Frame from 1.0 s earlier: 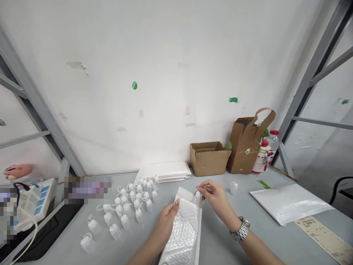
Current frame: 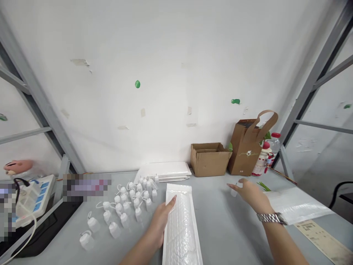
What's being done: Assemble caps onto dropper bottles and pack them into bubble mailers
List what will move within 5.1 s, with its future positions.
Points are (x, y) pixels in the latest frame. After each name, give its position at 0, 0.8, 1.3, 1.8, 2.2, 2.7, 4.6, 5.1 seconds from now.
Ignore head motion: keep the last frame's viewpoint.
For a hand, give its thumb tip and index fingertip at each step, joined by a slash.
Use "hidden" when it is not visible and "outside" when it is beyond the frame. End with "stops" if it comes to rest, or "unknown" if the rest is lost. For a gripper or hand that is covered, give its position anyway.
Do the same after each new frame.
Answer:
white bubble mailer: (181, 227) (187, 234) (183, 231) (181, 231) (181, 231) (183, 230) (190, 231) (189, 233)
small capped dropper bottle: (234, 190) (201, 198) hidden hidden hidden hidden hidden hidden
left hand: (176, 196)/(179, 200) (194, 217)/(190, 219) (182, 200)/(180, 215) (179, 198)/(179, 212) (178, 196)/(179, 210) (180, 199)/(181, 212) (186, 205)/(183, 221) (188, 208)/(179, 222)
right hand: (230, 182)/(237, 185) (202, 188)/(207, 198) (193, 196)/(195, 201) (195, 192)/(193, 200) (195, 191)/(192, 196) (187, 197)/(191, 211) (161, 187)/(165, 187) (162, 192)/(164, 189)

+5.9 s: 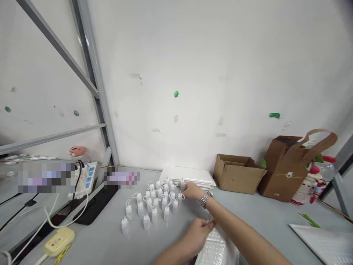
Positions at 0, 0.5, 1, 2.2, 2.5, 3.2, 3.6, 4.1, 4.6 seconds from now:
white bubble mailer: (217, 249) (217, 248) (216, 249) (215, 251) (216, 251) (218, 239) (219, 237) (216, 238) (214, 234)
small capped dropper bottle: hidden hidden hidden (177, 190) (183, 190) (221, 199) (216, 207) hidden hidden
left hand: (217, 219)/(206, 232) (218, 218)/(205, 231) (219, 219)/(206, 230) (220, 227)/(222, 221) (220, 226)/(221, 225) (211, 210)/(213, 227) (209, 207)/(213, 224) (210, 209)/(210, 224) (208, 205)/(210, 210)
right hand: (180, 192)/(181, 191) (180, 194)/(181, 192) (179, 194)/(185, 198) (180, 193)/(180, 192) (184, 194)/(184, 195) (218, 202)/(217, 191) (218, 201)/(217, 210) (211, 208)/(213, 225) (219, 201)/(217, 211)

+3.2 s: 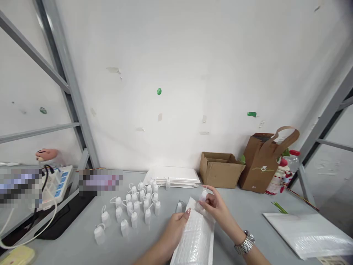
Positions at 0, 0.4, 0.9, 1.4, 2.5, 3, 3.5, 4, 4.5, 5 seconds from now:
white bubble mailer: (195, 237) (191, 238) (189, 240) (188, 235) (188, 246) (326, 204) (313, 213) (302, 221) stops
white bubble mailer: hidden hidden hidden hidden hidden hidden hidden (169, 174) (172, 173) (180, 154)
small capped dropper bottle: (204, 196) (198, 205) hidden hidden hidden hidden hidden hidden hidden hidden
small capped dropper bottle: (179, 207) (179, 207) (179, 207) hidden hidden hidden (180, 205) (180, 202) (179, 198) (176, 197)
left hand: (192, 208)/(194, 224) (190, 205)/(195, 221) (191, 207)/(192, 222) (190, 203)/(192, 208) (187, 201)/(187, 211) (184, 211)/(185, 200) (180, 212)/(185, 204) (173, 209)/(180, 200) (169, 211)/(177, 197) (169, 207)/(174, 196)
right hand: (200, 199)/(200, 188) (200, 198)/(199, 207) (192, 206)/(195, 222) (201, 198)/(199, 208) (207, 219)/(211, 224) (352, 235)/(350, 220) unknown

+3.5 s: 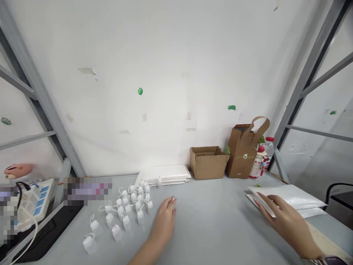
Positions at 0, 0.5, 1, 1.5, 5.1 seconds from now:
white bubble mailer: (288, 189) (281, 198) stops
white bubble mailer: hidden (160, 173) (162, 172) (168, 153) (173, 233)
small capped dropper bottle: (173, 201) (172, 199) (171, 195) (169, 195) (171, 190)
left hand: (172, 208)/(178, 200) (166, 207)/(173, 196) (162, 209)/(170, 194) (162, 205)/(167, 193) (172, 237)/(167, 226)

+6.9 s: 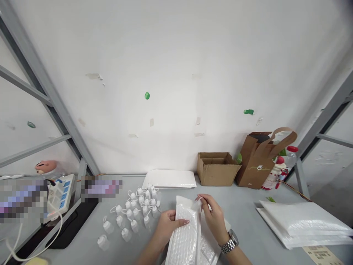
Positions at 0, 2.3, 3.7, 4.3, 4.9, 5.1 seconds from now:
white bubble mailer: (185, 233) (181, 244) (180, 237) (179, 232) (185, 235) (183, 236)
small capped dropper bottle: hidden hidden (156, 189) (175, 187) (191, 200) hidden
left hand: (189, 220)/(187, 217) (175, 205)/(177, 203) (179, 207)/(180, 213) (176, 203)/(181, 214) (181, 207)/(187, 219) (180, 207)/(186, 216)
right hand: (201, 198)/(198, 198) (156, 202)/(155, 206) (156, 189)/(155, 186) (184, 182)/(183, 183) (193, 192)/(194, 198) (180, 202)/(185, 216)

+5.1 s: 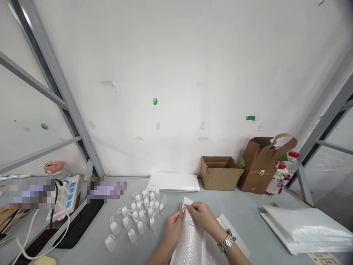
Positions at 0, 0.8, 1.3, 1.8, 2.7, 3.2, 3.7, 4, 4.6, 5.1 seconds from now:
white bubble mailer: (189, 237) (193, 237) (279, 203) (307, 216) (289, 205) stops
white bubble mailer: (223, 243) (223, 243) (224, 250) (224, 250) (211, 230) (194, 246) (189, 238) (187, 235) (190, 229) (187, 228)
small capped dropper bottle: (162, 205) (162, 205) (162, 205) (162, 205) (162, 205) (162, 205) (166, 206) (182, 188) (201, 198) hidden
left hand: (186, 210)/(190, 218) (199, 228)/(197, 223) outside/(198, 225) outside/(195, 231) (196, 227)/(186, 225) (195, 226)/(195, 221) unknown
right hand: (185, 205)/(190, 219) (204, 209)/(196, 213) (324, 217)/(326, 207) (288, 224)/(284, 221) (234, 211)/(232, 209) (184, 202)/(176, 199) (168, 203)/(167, 205) (182, 189)/(180, 182) (201, 200)/(200, 190) (197, 203)/(198, 214)

